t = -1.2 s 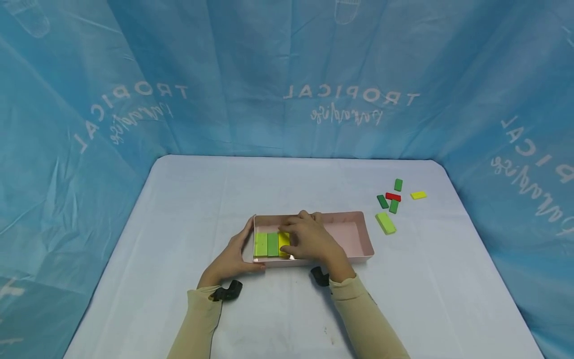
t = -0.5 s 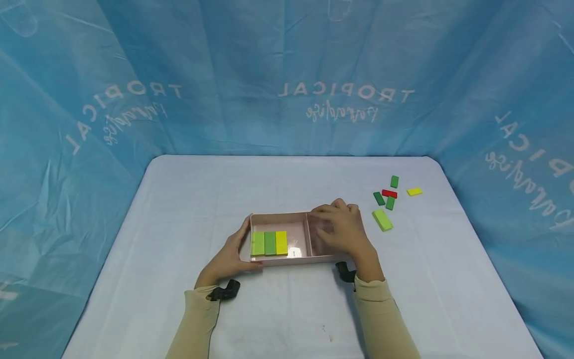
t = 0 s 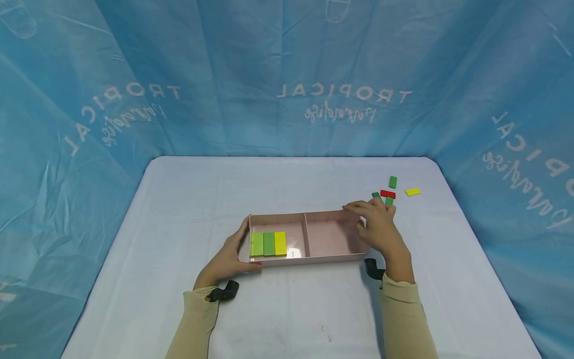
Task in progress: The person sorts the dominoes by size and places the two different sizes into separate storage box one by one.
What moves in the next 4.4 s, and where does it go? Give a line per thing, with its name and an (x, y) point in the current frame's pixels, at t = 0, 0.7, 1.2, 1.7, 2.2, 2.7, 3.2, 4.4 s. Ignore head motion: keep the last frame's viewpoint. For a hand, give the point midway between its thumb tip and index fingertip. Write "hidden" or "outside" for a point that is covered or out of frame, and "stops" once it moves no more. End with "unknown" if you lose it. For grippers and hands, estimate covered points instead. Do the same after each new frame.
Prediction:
large light green domino: (381, 221) (382, 221) (381, 220) (381, 220) (380, 222) (378, 219) (369, 216) (331, 223)
right hand: (352, 215) (385, 222) (382, 220) (382, 220) (381, 223) (380, 220) (372, 218) (332, 226)

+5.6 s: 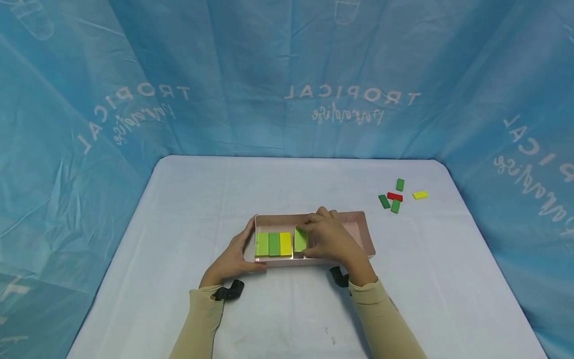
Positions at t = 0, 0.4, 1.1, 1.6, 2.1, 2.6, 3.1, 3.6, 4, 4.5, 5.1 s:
right hand: (299, 242) (296, 246) (295, 246) (294, 247) (292, 246) (303, 233) (334, 221) (366, 212) (378, 209) (388, 204) (388, 201)

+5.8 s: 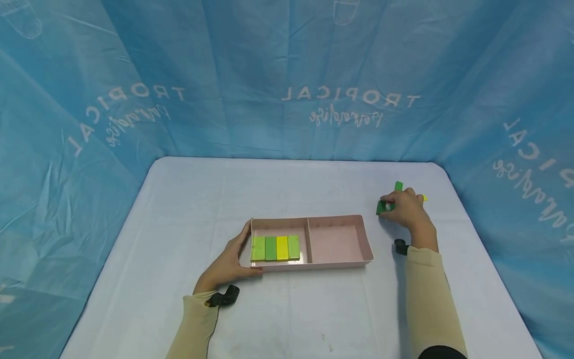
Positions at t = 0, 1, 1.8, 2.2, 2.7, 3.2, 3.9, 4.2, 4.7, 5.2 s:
small dark green domino: (381, 207) (371, 216) (341, 231) (329, 240) (317, 244) stops
right hand: (384, 207) (372, 217) (343, 232) (329, 241) (316, 249) (314, 248) (313, 247) (311, 244) (312, 241) (317, 237)

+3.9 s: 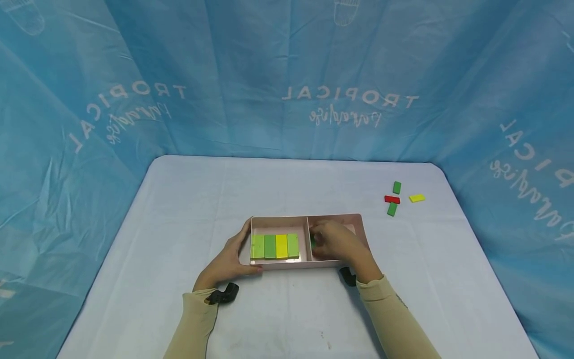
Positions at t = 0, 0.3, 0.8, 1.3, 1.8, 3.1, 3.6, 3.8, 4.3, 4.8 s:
right hand: (312, 246) (310, 242) (311, 239) (316, 235) (336, 232) (378, 220) (387, 215) (392, 212) stops

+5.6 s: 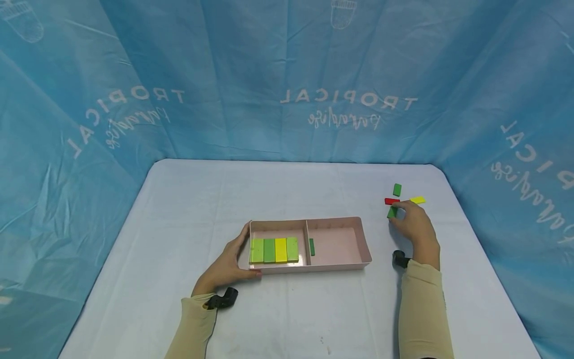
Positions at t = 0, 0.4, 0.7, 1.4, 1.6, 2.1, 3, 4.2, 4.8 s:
small green domino: (392, 212) (389, 214) (385, 214) (378, 221) (377, 223) (377, 220) (373, 221) (336, 239) (320, 246)
right hand: (395, 214) (392, 216) (387, 216) (381, 223) (380, 225) (380, 223) (375, 227) (336, 240) (319, 247)

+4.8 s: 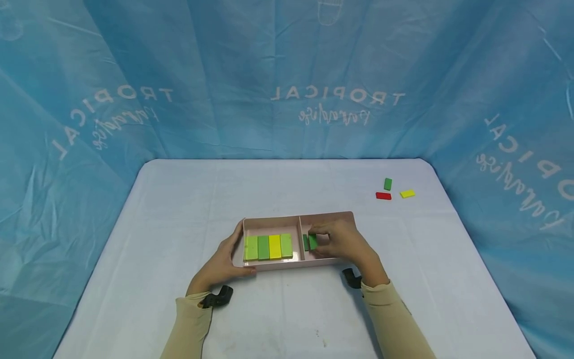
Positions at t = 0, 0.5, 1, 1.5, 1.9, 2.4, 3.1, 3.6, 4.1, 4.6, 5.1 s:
right hand: (312, 243) (311, 245) (309, 244) (309, 244) (310, 243) (329, 227) (361, 207) (388, 197) (387, 200) (387, 201) (383, 197)

